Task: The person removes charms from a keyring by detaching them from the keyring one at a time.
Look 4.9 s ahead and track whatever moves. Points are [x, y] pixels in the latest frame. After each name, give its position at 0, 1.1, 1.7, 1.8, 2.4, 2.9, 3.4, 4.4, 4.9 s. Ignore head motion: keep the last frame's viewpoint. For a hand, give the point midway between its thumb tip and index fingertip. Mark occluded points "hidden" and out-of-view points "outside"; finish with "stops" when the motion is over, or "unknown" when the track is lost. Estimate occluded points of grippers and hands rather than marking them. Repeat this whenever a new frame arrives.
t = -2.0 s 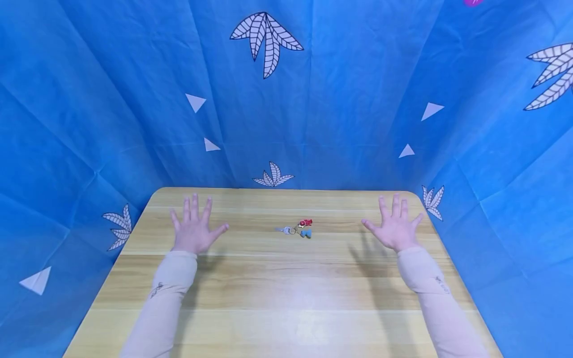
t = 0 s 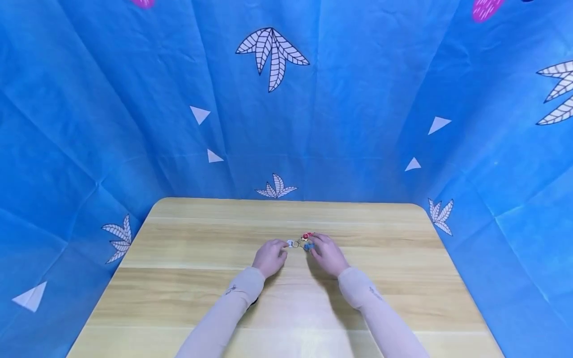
keyring with silver key and red charm: [298, 242] [299, 245] [299, 247] [299, 247] [298, 255] [301, 261] stops
blue charm: [309, 247] hidden hidden hidden [299, 264] [304, 268] [302, 273] [318, 261] [318, 260]
left hand: [284, 250] [294, 250] [292, 249] [293, 248] [294, 252] [297, 254] stops
right hand: [306, 244] [297, 246] [299, 248] [299, 247] [297, 255] [299, 263] [297, 266] [301, 262] [301, 260]

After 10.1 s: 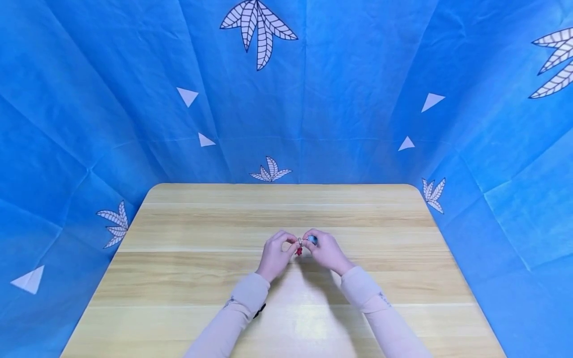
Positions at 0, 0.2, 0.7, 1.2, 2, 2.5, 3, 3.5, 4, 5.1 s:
blue charm: [313, 240] [312, 240] [312, 242] [310, 244] [304, 253] [299, 259] [305, 258] [306, 257] [304, 260] [305, 263]

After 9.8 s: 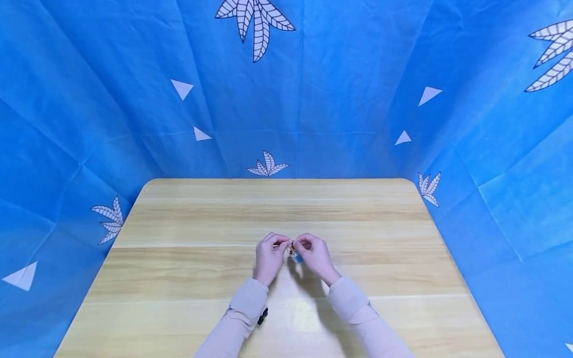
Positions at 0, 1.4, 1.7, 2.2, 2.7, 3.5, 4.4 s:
keyring with silver key and red charm: [291, 249] [292, 240] [286, 245] [285, 250] [282, 251] [277, 254] [276, 251]
blue charm: [298, 259] [306, 253] [316, 243] [326, 220] [323, 212] stops
left hand: [286, 242] [280, 234] [276, 240] [274, 246] stops
right hand: [291, 245] [301, 242] [314, 232] [329, 213] [327, 210] [325, 216] [330, 219]

